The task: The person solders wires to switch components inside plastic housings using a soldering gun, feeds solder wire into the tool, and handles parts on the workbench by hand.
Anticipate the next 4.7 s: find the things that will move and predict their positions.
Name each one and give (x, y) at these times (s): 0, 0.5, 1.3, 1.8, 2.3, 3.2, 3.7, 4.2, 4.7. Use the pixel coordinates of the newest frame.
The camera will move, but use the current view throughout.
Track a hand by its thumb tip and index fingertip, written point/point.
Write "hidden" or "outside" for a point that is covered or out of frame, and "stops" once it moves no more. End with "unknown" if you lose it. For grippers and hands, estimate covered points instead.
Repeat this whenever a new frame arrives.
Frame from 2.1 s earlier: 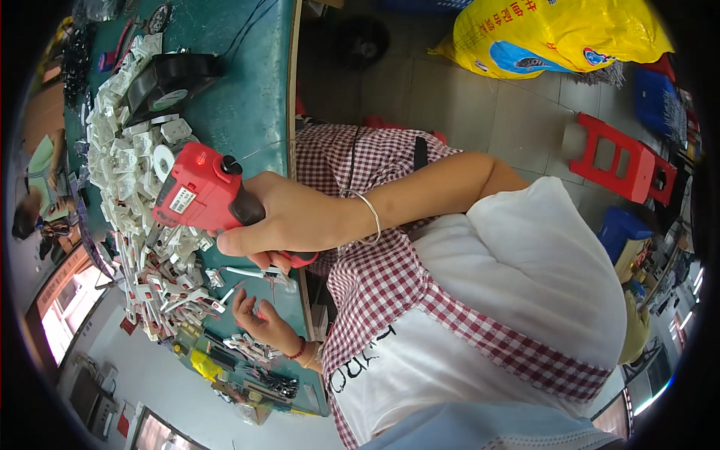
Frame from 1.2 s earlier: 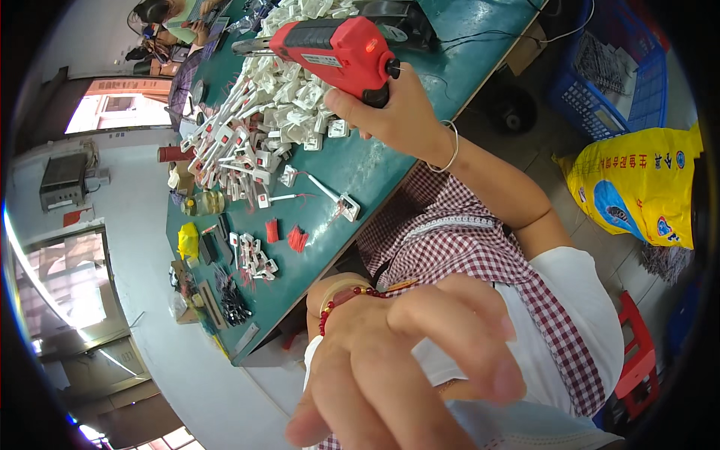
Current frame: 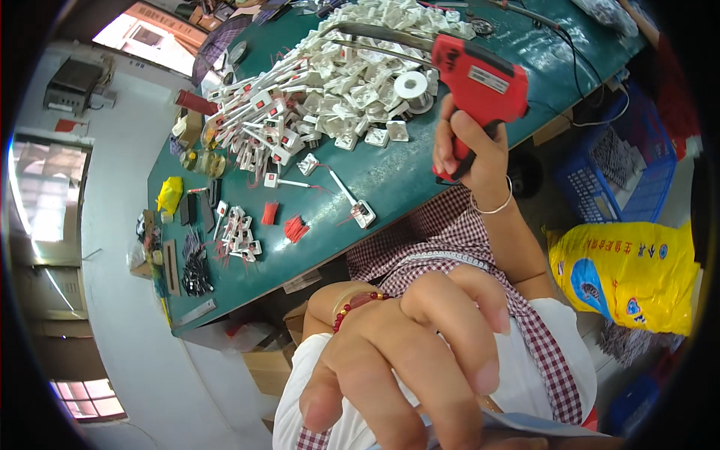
red soldering gun: (478, 84) (495, 83) (511, 97) (504, 99) (505, 102) (472, 96) (403, 92) (400, 87) (409, 87)
left hand: (320, 427)/outside (299, 398)/(352, 439) (290, 390)/(300, 406) (280, 398)/(483, 433) (342, 358)/(468, 437) (465, 160)/(428, 114) (415, 139)/(389, 111) (411, 128)/(384, 105) (428, 122)/(394, 106)
right hand: (457, 112)/(437, 103) (482, 112)/(458, 100) (501, 123)/(474, 109) (493, 124)/(465, 108) (496, 128)/(474, 124) (479, 111)/(443, 94) (474, 119)/(478, 117) (440, 126)/(452, 138) (441, 134)/(451, 148)

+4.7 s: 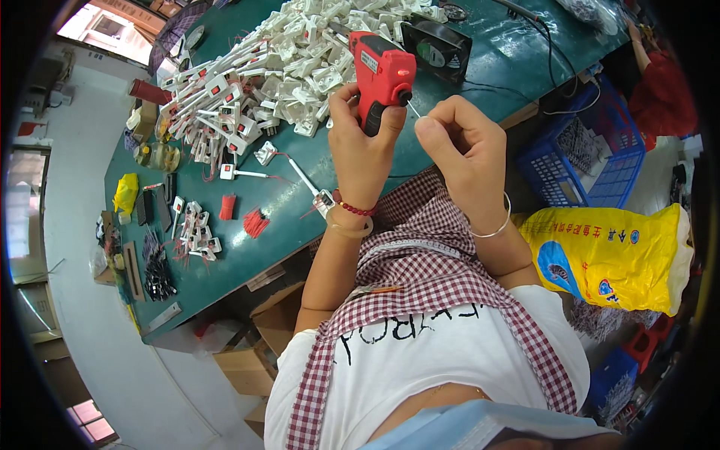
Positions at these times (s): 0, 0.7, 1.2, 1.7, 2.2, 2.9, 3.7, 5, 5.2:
red soldering gun: (380, 70) (372, 72) (376, 75) (385, 75) (378, 73) (381, 77) (403, 81) (441, 172) (434, 173)
thin silver solder wire: (414, 110) (409, 115) (415, 116) (425, 121) (423, 118) (440, 93) (463, 94) hidden hidden
left hand: (400, 107)/(363, 89) (382, 106)/(354, 91) (395, 111)/(350, 90) (408, 110)/(354, 88) (402, 108)/(350, 88) (398, 112)/(345, 83) (410, 120)/(360, 83) (335, 211)/(329, 207) (335, 210)/(328, 207)
right hand: (420, 121)/(429, 136) (416, 124)/(427, 139) (421, 126)/(432, 141) (431, 133)/(447, 150) (429, 129)/(446, 145) (449, 89)/(456, 71) (471, 127)/(474, 121) (435, 196)/(432, 193) (429, 197)/(426, 197)

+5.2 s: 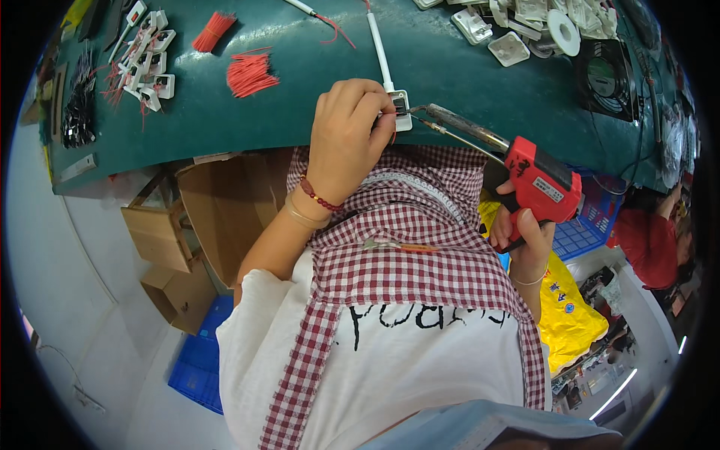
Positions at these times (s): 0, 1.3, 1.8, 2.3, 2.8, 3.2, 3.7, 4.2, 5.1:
red soldering gun: (541, 184) (546, 171) (538, 172) (558, 177) (547, 177) (560, 176) (585, 172) (593, 174) (599, 174)
white switch housing with stem: (397, 108) (398, 109) (398, 109) (400, 110) (400, 111) (394, 108) (225, 104) hidden hidden
white switch housing with stem: (297, 4) (297, 4) (297, 4) (297, 4) (297, 4) (297, 4) (297, 4) outside (379, 115)
left hand: (387, 116)/(386, 110) (389, 118)/(387, 113) (388, 118)/(386, 113) (389, 118)/(387, 113) (386, 116)/(386, 111) (394, 138)/(392, 91) (252, 122)/(199, 77) outside (370, 120)/(388, 112)
right hand: (528, 210)/(504, 185) (543, 192)/(509, 181) (531, 192)/(500, 182) (552, 197)/(519, 180) (540, 200)/(512, 182) (552, 195)/(521, 179) (575, 185)/(553, 163) (583, 187)/(562, 164) (589, 191)/(564, 162)

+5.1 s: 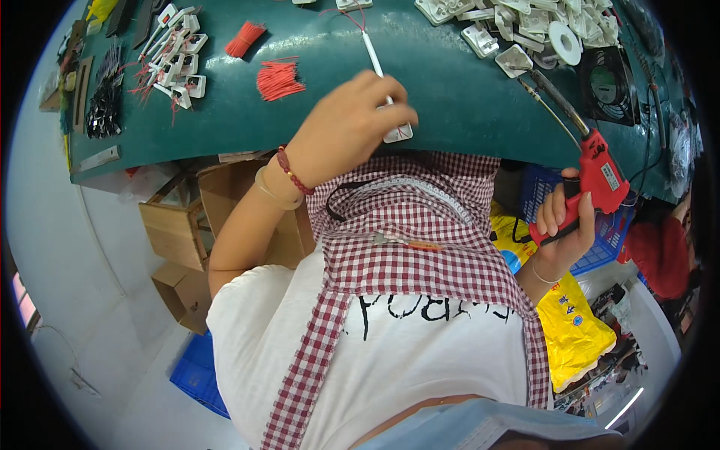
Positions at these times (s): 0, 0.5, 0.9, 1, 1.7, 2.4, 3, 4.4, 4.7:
red soldering gun: (601, 177) (598, 177) (585, 169) (586, 168) (568, 175) (539, 167) (534, 169) (543, 167) (550, 167)
left hand: (386, 128)/(403, 120) (392, 117)/(401, 108) (390, 111)/(390, 110) (393, 115)/(394, 111) (398, 121)/(395, 119) (387, 122)/(385, 119) (388, 123)/(384, 120) (388, 123)/(386, 119) (380, 126)/(386, 109)
right hand: (592, 194)/(567, 168) (588, 195)/(562, 169) (574, 189)/(548, 166) (574, 188)/(548, 166) (563, 201)/(534, 180) (538, 186)/(509, 186) (530, 190)/(508, 192) (538, 188)/(508, 181) (546, 186)/(514, 180)

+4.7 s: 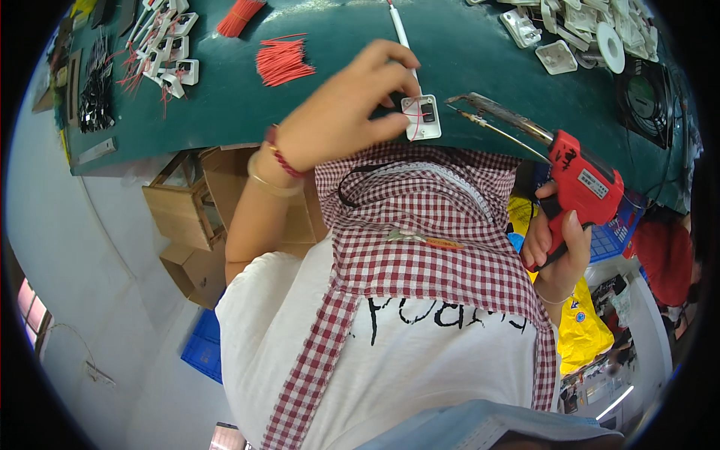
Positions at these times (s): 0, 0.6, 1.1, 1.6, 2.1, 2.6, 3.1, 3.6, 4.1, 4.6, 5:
red soldering gun: (583, 183) (599, 191) (573, 191) (569, 191) (571, 191) (566, 190) (573, 189) (583, 186) (605, 181) (614, 184) (620, 185)
white switch housing with stem: (421, 115) (421, 115) (428, 115) (429, 118) (428, 119) (428, 118) (428, 119) (427, 119) (374, 105) hidden hidden
white switch housing with stem: hidden hidden hidden hidden hidden hidden hidden hidden hidden outside (383, 32)
left hand: (402, 116)/(411, 97) (306, 30)/(305, 20) (413, 116)/(416, 110) (413, 119)/(413, 112) (412, 119)/(413, 115) (410, 120)/(412, 116) (411, 119)/(414, 115) (408, 122)/(417, 112) (362, 118)/(359, 70) outside outside/(383, 3)
right hand: (576, 205)/(543, 188) (592, 212)/(560, 187) (566, 215)/(536, 197) (558, 219)/(534, 205) (560, 218)/(535, 203) (555, 217)/(530, 203) (567, 213)/(537, 196) (576, 210)/(546, 191) (598, 200)/(570, 177) (604, 203)/(578, 177) (610, 202)/(587, 176)

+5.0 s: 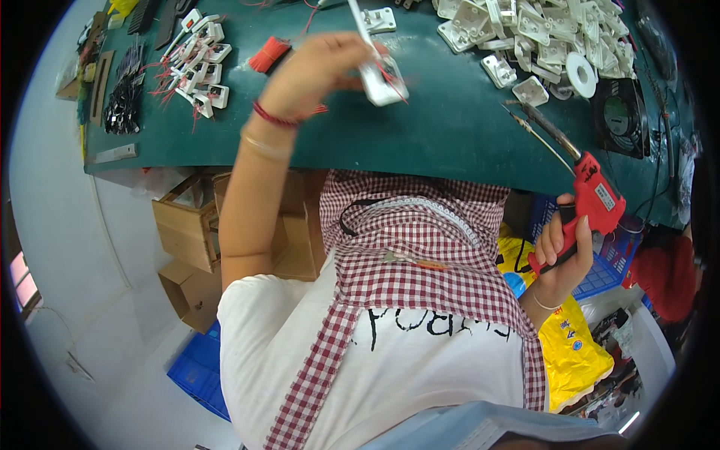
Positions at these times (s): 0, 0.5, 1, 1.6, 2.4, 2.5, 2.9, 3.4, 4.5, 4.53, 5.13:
red soldering gun: (596, 197) (599, 197) (573, 203) (552, 201) (555, 194) (553, 195) (553, 189) (556, 178) (560, 178) (564, 178) (577, 180)
white switch housing with stem: (382, 79) (411, 126) (421, 144) (427, 146) (427, 146) (428, 146) (427, 147) (427, 148) (427, 148) (427, 148) (418, 146)
left hand: (372, 49)/(383, 54) (418, 148)/(422, 141) (409, 132)/(409, 125) (411, 139)/(412, 134) (414, 136)/(413, 136) (414, 136)/(413, 136) (411, 141)/(413, 136) (412, 141)/(413, 136) (412, 140)/(413, 137) (412, 140)/(413, 137) (318, 104)/(317, 93)
right hand: (588, 214)/(565, 195) (591, 216)/(566, 195) (568, 228)/(541, 207) (544, 221)/(521, 211) (546, 215)/(522, 207) (545, 215)/(521, 209) (548, 215)/(527, 208) (560, 197)/(528, 202) (558, 200)/(528, 196) (561, 201)/(530, 197) (576, 202)/(544, 193)

